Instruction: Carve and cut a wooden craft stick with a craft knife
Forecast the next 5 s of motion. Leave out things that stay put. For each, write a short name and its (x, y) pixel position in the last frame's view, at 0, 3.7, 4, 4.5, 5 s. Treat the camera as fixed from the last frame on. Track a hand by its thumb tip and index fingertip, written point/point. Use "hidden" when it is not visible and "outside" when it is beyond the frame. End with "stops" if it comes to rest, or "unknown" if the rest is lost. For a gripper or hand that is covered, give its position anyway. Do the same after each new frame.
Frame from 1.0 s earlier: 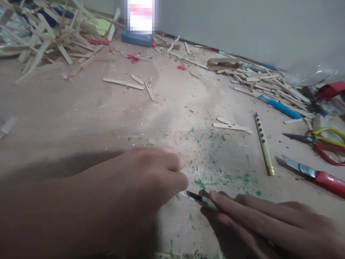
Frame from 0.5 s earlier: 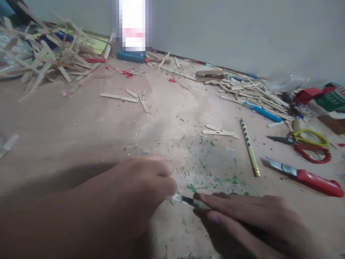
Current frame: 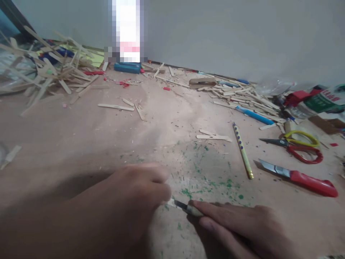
wooden craft stick: (172, 202) (188, 168) (183, 169) (182, 161) (189, 172)
left hand: (144, 191)/(151, 221) (163, 159)/(177, 176) (163, 160)/(174, 176) (172, 150)/(169, 165) (160, 167)/(172, 183)

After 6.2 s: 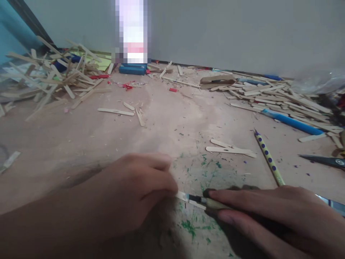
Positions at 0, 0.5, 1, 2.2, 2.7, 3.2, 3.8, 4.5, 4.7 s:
craft knife with pale wooden handle: (213, 204) (211, 204) (209, 202) (216, 208) (215, 212) (214, 214) (211, 211) (205, 210) (218, 208)
left hand: (163, 179)/(169, 206) (166, 179)/(170, 205) (161, 179)/(172, 203) (181, 218)/(206, 190) (189, 237)/(203, 186) (188, 232)/(204, 186) (188, 230)/(202, 185) (181, 224)/(200, 184) (185, 232)/(200, 184)
right hand: (220, 205)/(207, 222) (216, 227)/(213, 225) (209, 220)/(205, 221) (221, 229)/(210, 213) (219, 211)/(198, 218) (231, 221)/(200, 214) (207, 235)/(196, 199) (219, 217)/(198, 209) (229, 214)/(210, 217)

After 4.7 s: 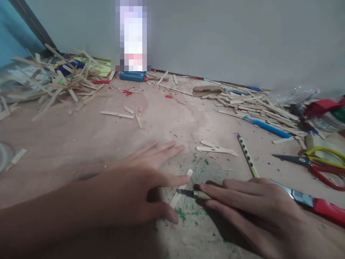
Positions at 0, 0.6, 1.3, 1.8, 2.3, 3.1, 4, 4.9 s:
craft knife with pale wooden handle: (204, 195) (195, 200) (209, 200) (217, 184) (211, 183) (201, 180) stops
wooden craft stick: (180, 192) (180, 192) (177, 196) (181, 177) (178, 190) (179, 190) (179, 189) (179, 185)
left hand: (178, 221)/(191, 180) (181, 219)/(193, 178) (174, 188)/(178, 188) (171, 185)/(178, 193) (184, 213)/(189, 160) (185, 214)/(186, 162) (186, 217)/(186, 161) (183, 215)/(185, 159)
right hand: (211, 197)/(198, 204) (207, 244)/(200, 207) (221, 200)/(204, 209) (210, 210)/(203, 184) unknown

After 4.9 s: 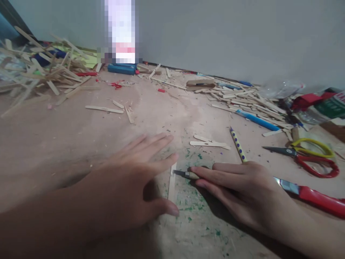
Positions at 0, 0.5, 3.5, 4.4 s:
craft knife with pale wooden handle: (194, 176) (195, 176) (192, 187) hidden
wooden craft stick: (172, 183) (172, 185) (159, 193) (173, 183)
left hand: (177, 213)/(178, 156) (177, 214)/(177, 156) (168, 205)/(163, 184) (152, 169)/(163, 188)
right hand: (199, 179)/(187, 183) (186, 202)/(185, 180) (202, 192)/(187, 184) unknown

